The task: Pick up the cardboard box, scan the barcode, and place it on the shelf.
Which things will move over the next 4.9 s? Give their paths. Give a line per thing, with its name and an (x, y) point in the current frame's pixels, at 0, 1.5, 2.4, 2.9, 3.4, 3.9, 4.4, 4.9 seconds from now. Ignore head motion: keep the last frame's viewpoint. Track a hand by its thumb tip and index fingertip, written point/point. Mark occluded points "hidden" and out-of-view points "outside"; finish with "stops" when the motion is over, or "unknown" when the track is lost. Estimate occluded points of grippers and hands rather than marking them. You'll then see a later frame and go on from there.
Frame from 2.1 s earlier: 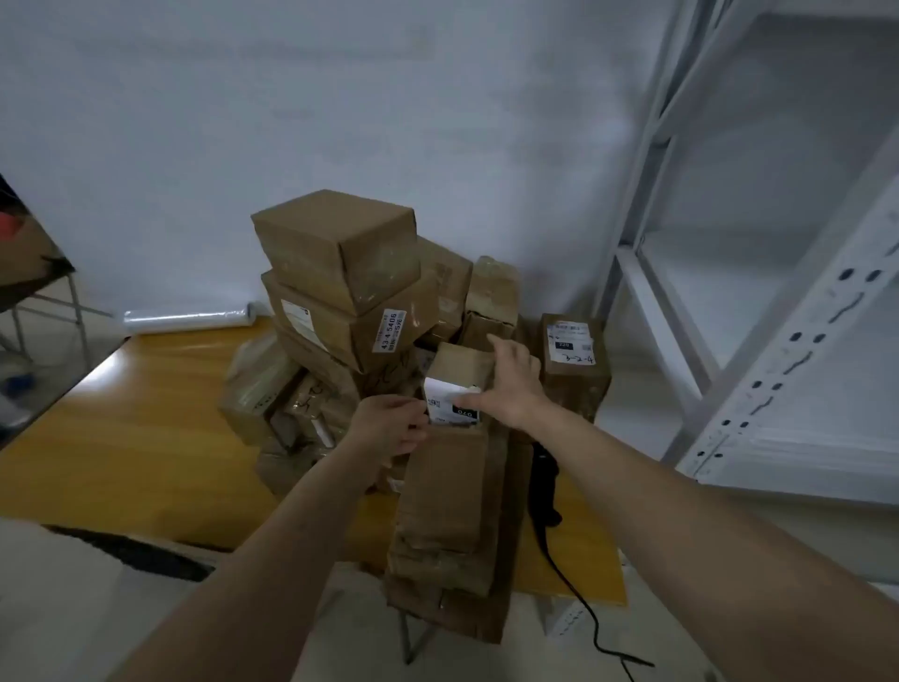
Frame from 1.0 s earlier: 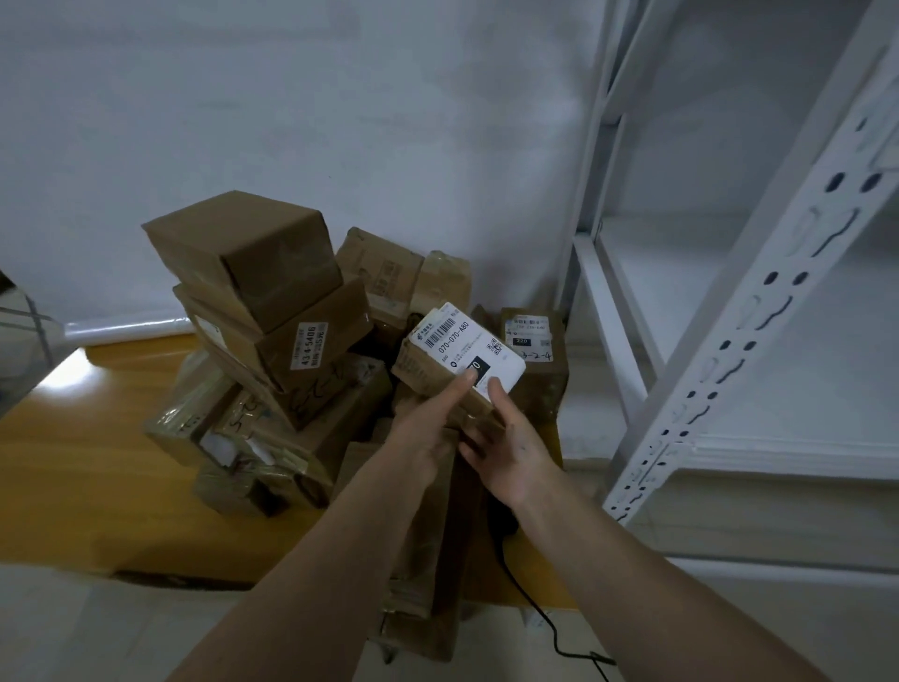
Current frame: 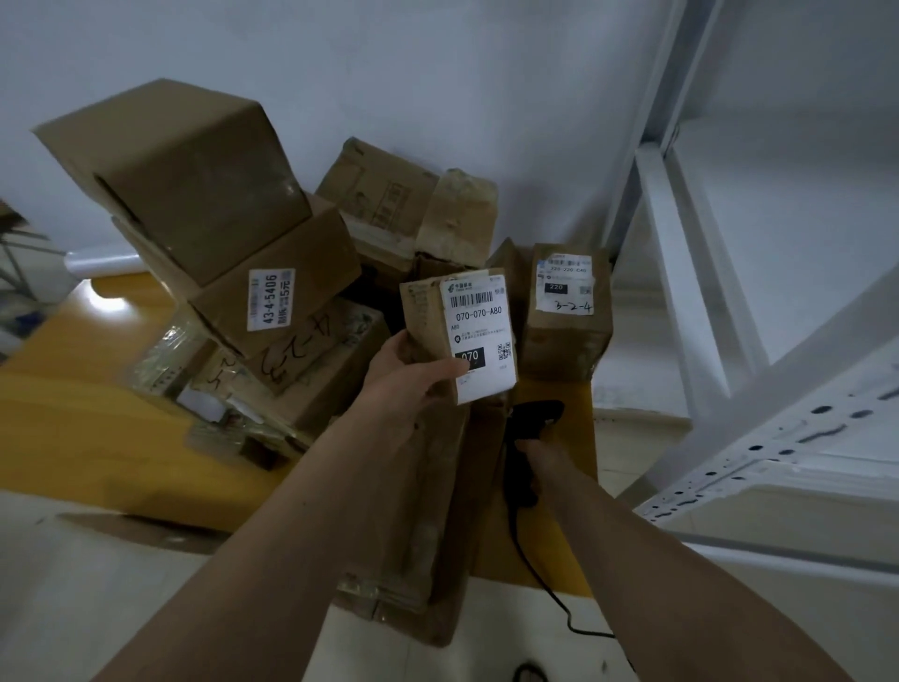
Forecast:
small cardboard box with 070 label: (459, 335) (426, 295) (599, 331) hidden hidden hidden hidden hidden
black corded barcode scanner: (525, 447) (631, 487) hidden hidden hidden hidden hidden hidden
left hand: (468, 369)/(436, 334) (431, 358)/(418, 318) (640, 447)/(530, 330) unknown
right hand: (513, 442)/(517, 454) (519, 400)/(550, 446) outside unknown

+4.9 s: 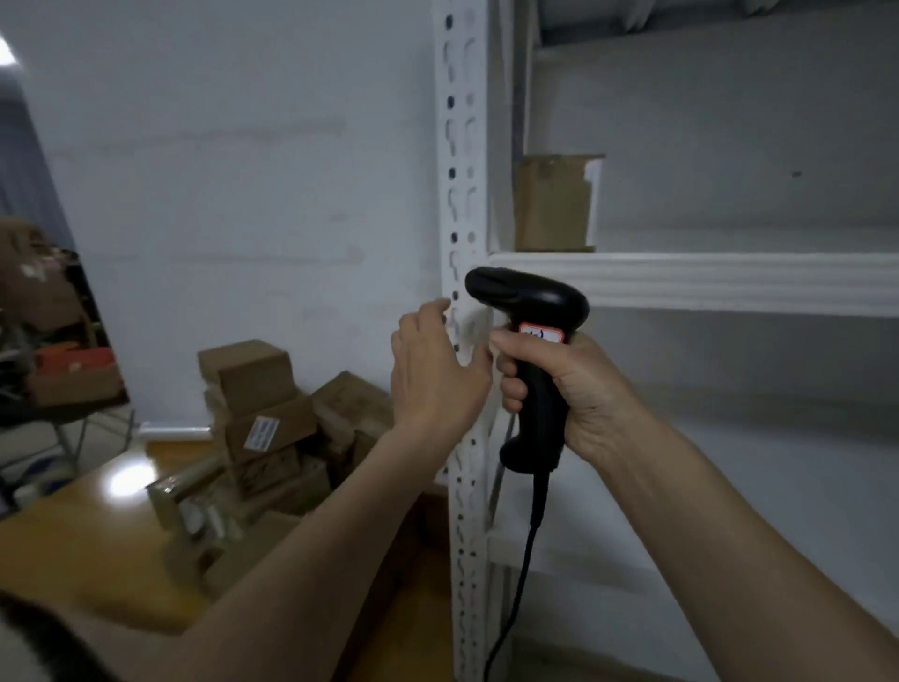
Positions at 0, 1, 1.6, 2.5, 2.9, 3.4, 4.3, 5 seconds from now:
small cardboard box with 150 label: hidden (254, 540) (259, 503) (277, 462) (288, 449) (303, 454) (303, 454) (382, 284)
black corded barcode scanner: (535, 352) (300, 525) (325, 503) (308, 461) (307, 469) (315, 475) (298, 476) (452, 330)
left hand: (482, 335)/(447, 291) (279, 582)/(228, 534) (222, 506)/(271, 527) (279, 494)/(281, 474) (292, 478)/(280, 456) (305, 484)/(281, 456) (299, 484)/(282, 450) (392, 344)/(330, 279)
right hand: (486, 341)/(498, 345) (270, 522)/(280, 523) (295, 493)/(308, 493) (283, 450)/(287, 469) (283, 458)/(284, 481) (290, 463)/(292, 497) (274, 466)/(273, 493) (407, 336)/(431, 283)

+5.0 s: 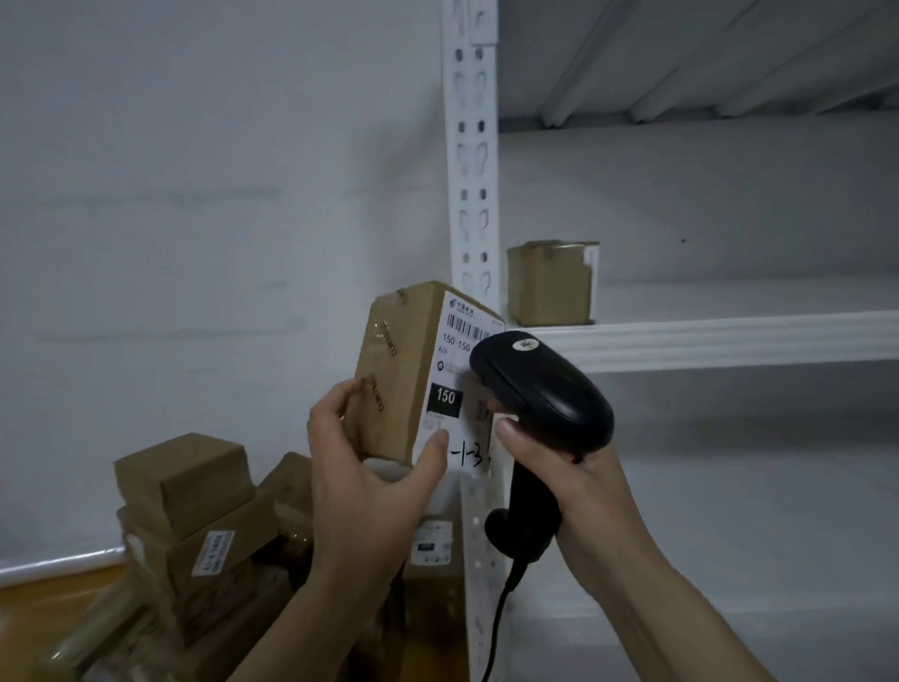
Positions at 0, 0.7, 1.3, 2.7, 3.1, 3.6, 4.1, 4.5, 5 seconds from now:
small cardboard box with 150 label: (426, 380) (619, 138) (563, 195) (555, 209) (555, 209) hidden hidden hidden hidden
medium cardboard box with blue-marked label: (184, 481) (184, 481) (184, 481) (184, 481) (184, 481) (184, 481) (184, 481) (178, 476) (190, 460)
black corded barcode scanner: (541, 429) (775, 238) (749, 290) (640, 364) (460, 495) (291, 563) (253, 470) (242, 457) (227, 464)
left hand: (448, 442)/(372, 380) (666, 131)/(597, 55) (597, 188)/(550, 131) (486, 294)/(487, 255) (362, 524)/(360, 491) (203, 620)/(201, 590) (170, 527)/(130, 505) (200, 492)/(147, 480) (208, 460)/(120, 472)
right hand: (498, 440)/(502, 381) (754, 214)/(727, 194) (718, 269)/(704, 261) (603, 352)/(593, 345) (421, 487)/(415, 487) (258, 561)/(259, 561) (223, 457)/(230, 459) (210, 437)/(219, 448) (195, 447)/(195, 447)

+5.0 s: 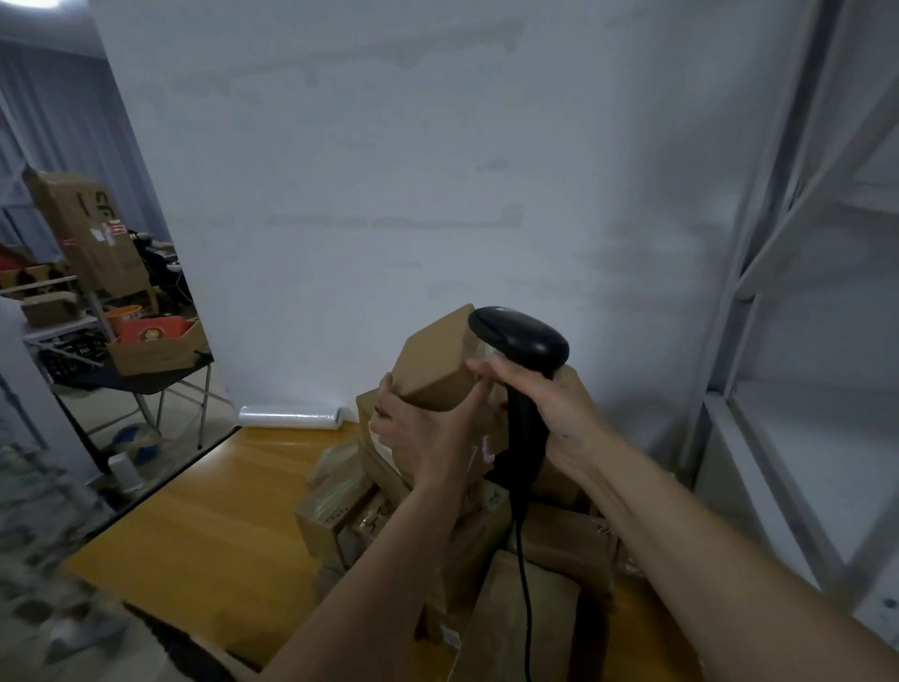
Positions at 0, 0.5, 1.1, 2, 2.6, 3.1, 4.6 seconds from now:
medium cardboard box with blue-marked label: (442, 366) (500, 348) (510, 355) (510, 398) (490, 347) (495, 351) hidden
black corded barcode scanner: (523, 387) (625, 367) (605, 380) (607, 398) (599, 391) (608, 414) hidden
left hand: (488, 374)/(388, 370) (467, 353)/(484, 374) (449, 386)/(509, 387) (514, 440)/(513, 421) (508, 393)/(475, 363) (518, 396)/(468, 363) unknown
right hand: (490, 360)/(480, 358) (596, 341)/(610, 342) (571, 353)/(572, 351) (558, 396)/(560, 378) (553, 371)/(564, 383) (557, 394)/(570, 423) unknown

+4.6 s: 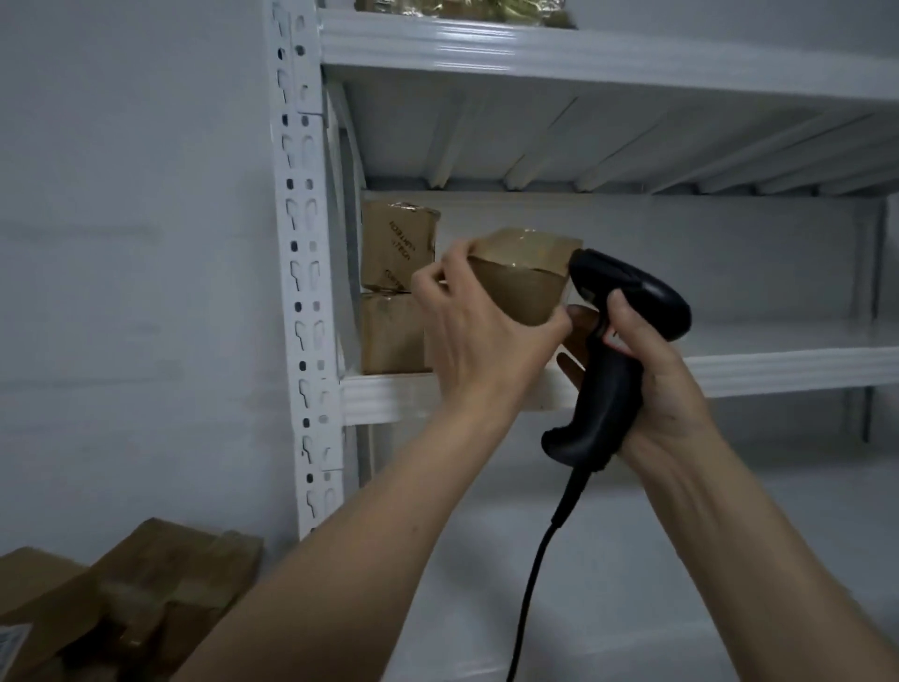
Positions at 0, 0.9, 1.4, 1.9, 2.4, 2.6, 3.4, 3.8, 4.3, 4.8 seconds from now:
medium cardboard box with blue-marked label: (520, 277) (483, 317) (483, 317) (483, 317) (483, 317) (483, 317) hidden hidden hidden hidden
wide flat cardboard box with 43-4-5406 sticker: (42, 605) (42, 605) (42, 605) (42, 605) (42, 605) (42, 605) (42, 605) (26, 621) (33, 595) (48, 558)
black corded barcode scanner: (615, 345) (571, 321) (557, 321) (582, 317) (387, 456) (256, 548) (60, 668) (117, 576) (99, 562) (26, 535)
left hand: (580, 306)/(479, 241) (452, 320)/(379, 282) (431, 315)/(351, 297) (421, 326)/(342, 305) (276, 435)/(278, 415) (177, 543)/(174, 517) outside outside outside outside
right hand: (607, 302)/(576, 300) (550, 284)/(544, 302) (529, 284)/(529, 309) (555, 292)/(561, 294) (343, 449)/(345, 459) (202, 542)/(211, 554) (20, 648)/(29, 660) (67, 548)/(112, 566) (38, 550)/(74, 557) outside/(11, 519)

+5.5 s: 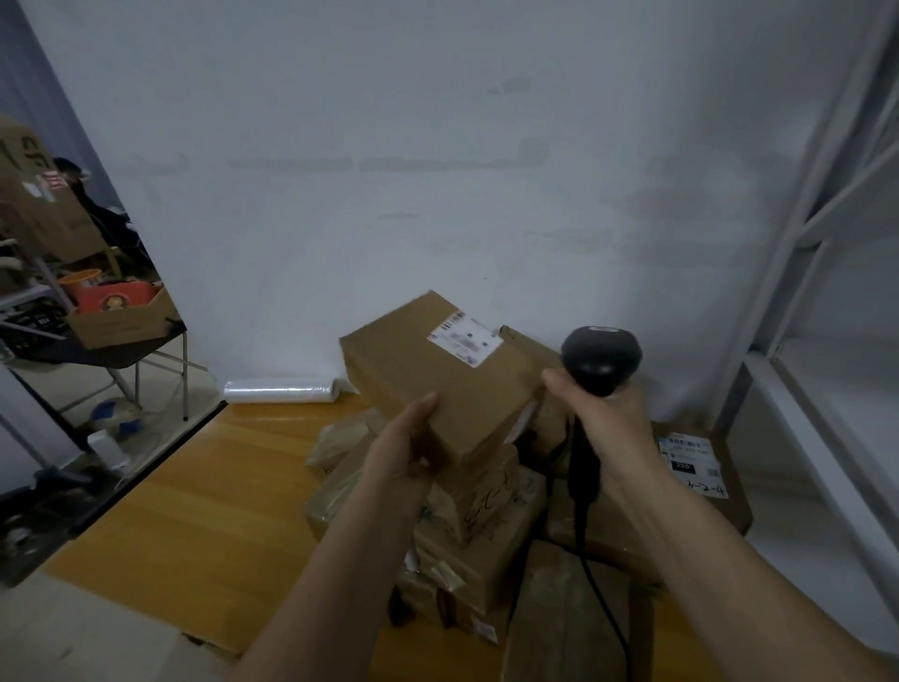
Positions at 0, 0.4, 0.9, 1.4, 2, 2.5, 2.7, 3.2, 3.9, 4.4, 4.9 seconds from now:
wide flat cardboard box with 43-4-5406 sticker: (442, 377) (472, 374) (472, 346) (488, 358) (462, 337) (448, 315) (450, 310) (441, 320) (596, 345) hidden hidden
black corded barcode scanner: (594, 394) (609, 409) (601, 415) (640, 380) (600, 370) (575, 402) (570, 411) (554, 428) (860, 533) hidden hidden
left hand: (442, 401)/(428, 410) (500, 450)/(490, 416) (540, 432)/(530, 419) (419, 337)/(395, 340) (446, 377)/(421, 374) (424, 356)/(396, 343) (425, 355)/(402, 340) (408, 358)/(389, 341) (572, 438)/(488, 369) unknown
right hand: (533, 370)/(553, 366) (558, 374)/(569, 362) (551, 380)/(562, 372) (581, 363)/(595, 352) (550, 382)/(563, 355) (539, 404)/(547, 413) (532, 402)/(545, 429) (516, 421)/(531, 449) (761, 496)/(778, 484) unknown

